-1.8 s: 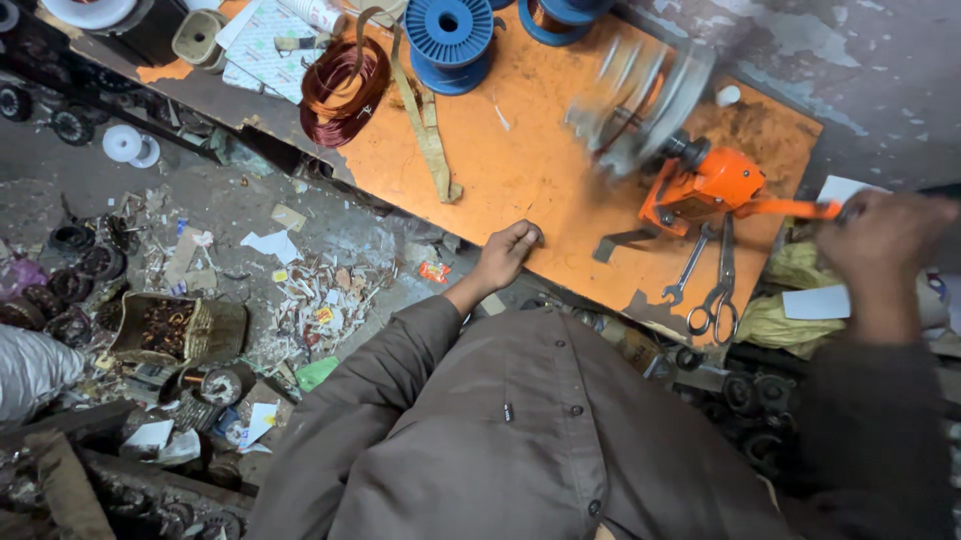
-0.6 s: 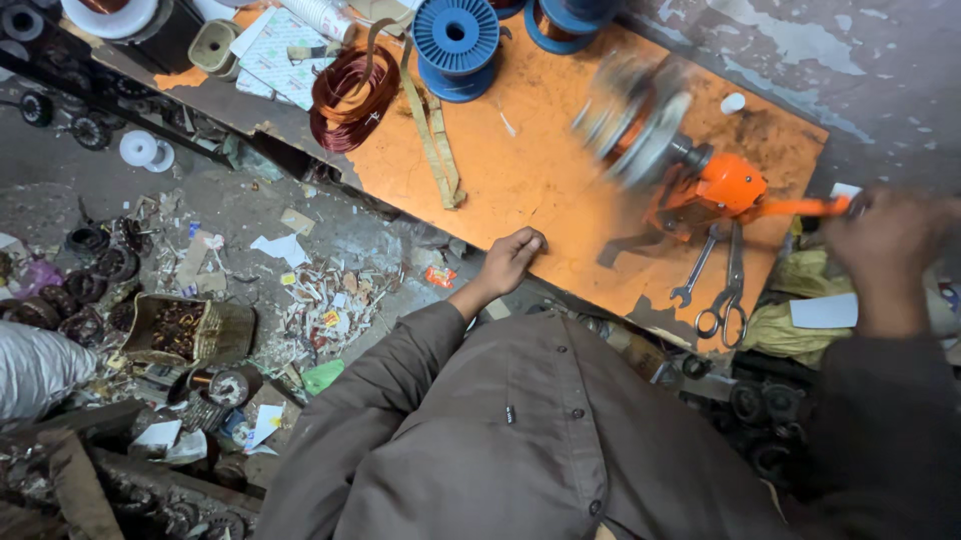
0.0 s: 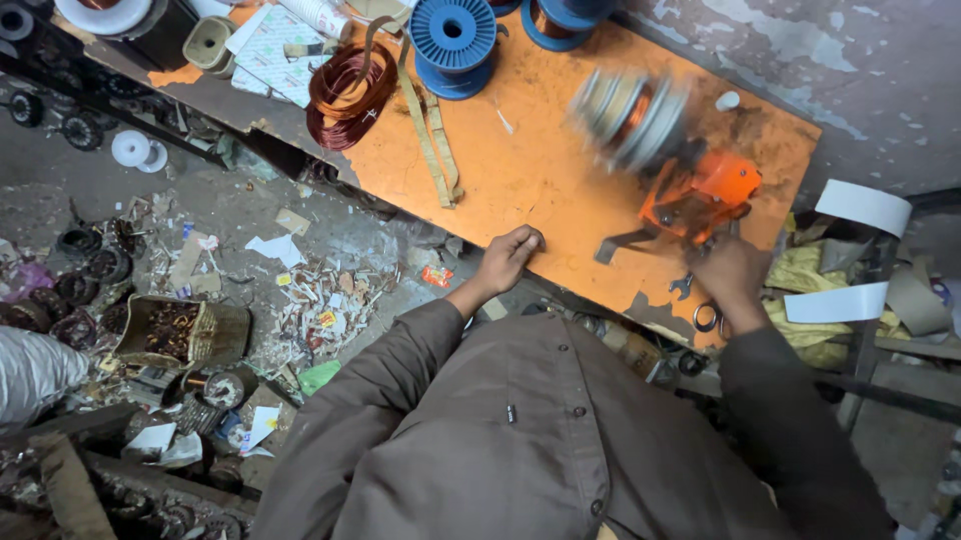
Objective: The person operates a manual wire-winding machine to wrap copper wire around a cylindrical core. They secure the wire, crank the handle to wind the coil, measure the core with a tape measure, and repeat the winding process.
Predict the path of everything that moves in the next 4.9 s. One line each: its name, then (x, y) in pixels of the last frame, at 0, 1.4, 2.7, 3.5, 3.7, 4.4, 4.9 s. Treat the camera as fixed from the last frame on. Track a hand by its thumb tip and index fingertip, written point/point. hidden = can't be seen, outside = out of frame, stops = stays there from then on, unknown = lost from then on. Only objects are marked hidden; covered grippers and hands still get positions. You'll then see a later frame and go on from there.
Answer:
orange winder crank handle: (712, 228) (741, 255) (786, 228) (717, 249) (757, 247) (720, 222) (777, 239)
right hand: (689, 248)/(710, 247) (739, 286)/(762, 280) (829, 234)/(848, 247) (698, 282)/(724, 280) (777, 276)/(802, 287) (698, 233)/(719, 232) (809, 260)/(827, 265)

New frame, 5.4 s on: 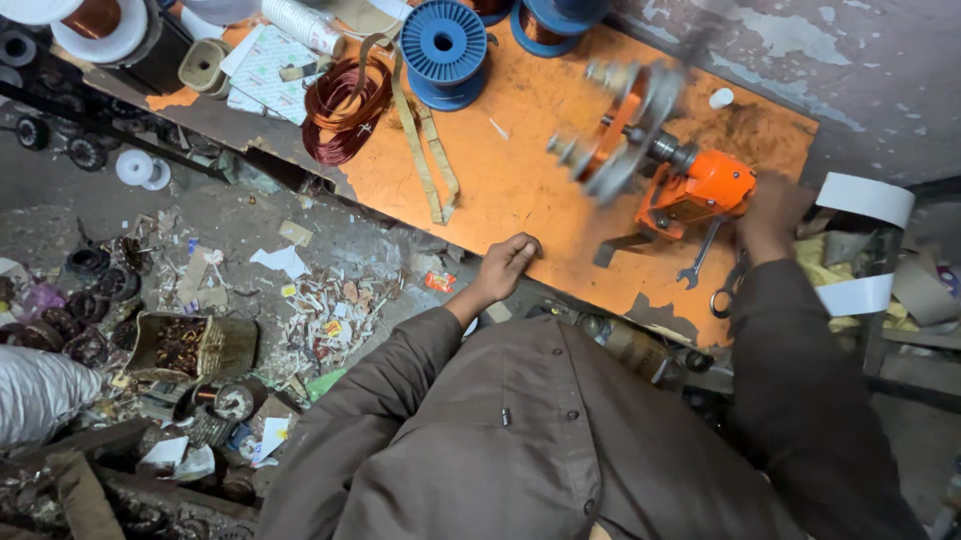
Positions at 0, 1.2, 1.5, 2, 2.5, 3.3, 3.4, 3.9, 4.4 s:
orange winder crank handle: hidden hidden (714, 238) (797, 187) (796, 186) (796, 185) (792, 173) hidden hidden
right hand: (737, 190)/(749, 189) (719, 194)/(733, 201) (693, 266)/(716, 270) (825, 190)/(840, 193) (698, 219)/(714, 223) (825, 199)/(891, 159) (843, 194)/(904, 146) (744, 409)/(758, 361) (735, 450)/(744, 399)

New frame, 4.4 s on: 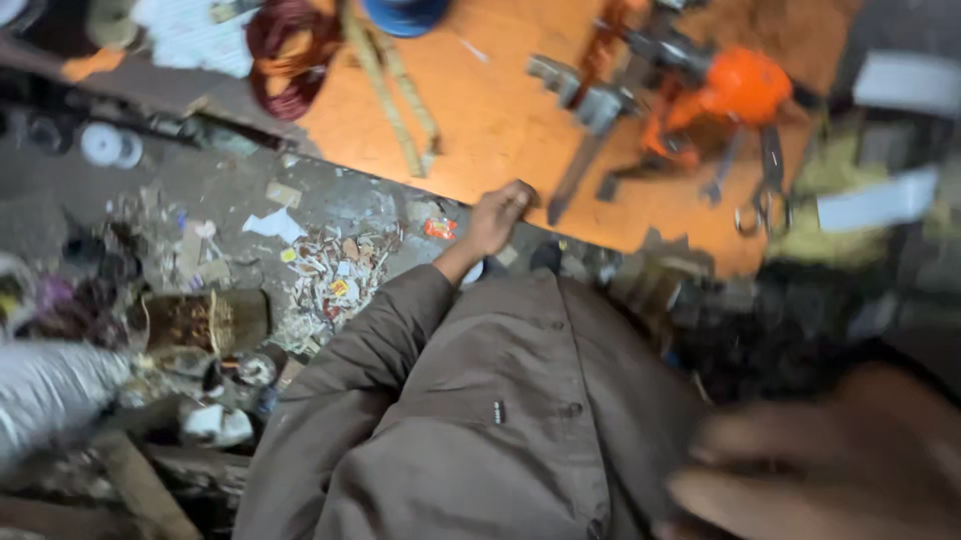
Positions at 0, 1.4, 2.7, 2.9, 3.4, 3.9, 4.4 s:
orange winder crank handle: hidden hidden (818, 57) (777, 70) (730, 162) (816, 111) (790, 56)
stepped metal winding core with copper coil: (593, 63) (617, 7) (627, 24) (617, 33) (614, 31) (618, 17) (596, 22)
right hand: (751, 408)/(762, 355) (707, 148)/(746, 110) (844, 41)/(858, 42) (789, 62)/(788, 69) (713, 200)/(736, 202) (870, 116)/(878, 123) (805, 58)/(817, 46)

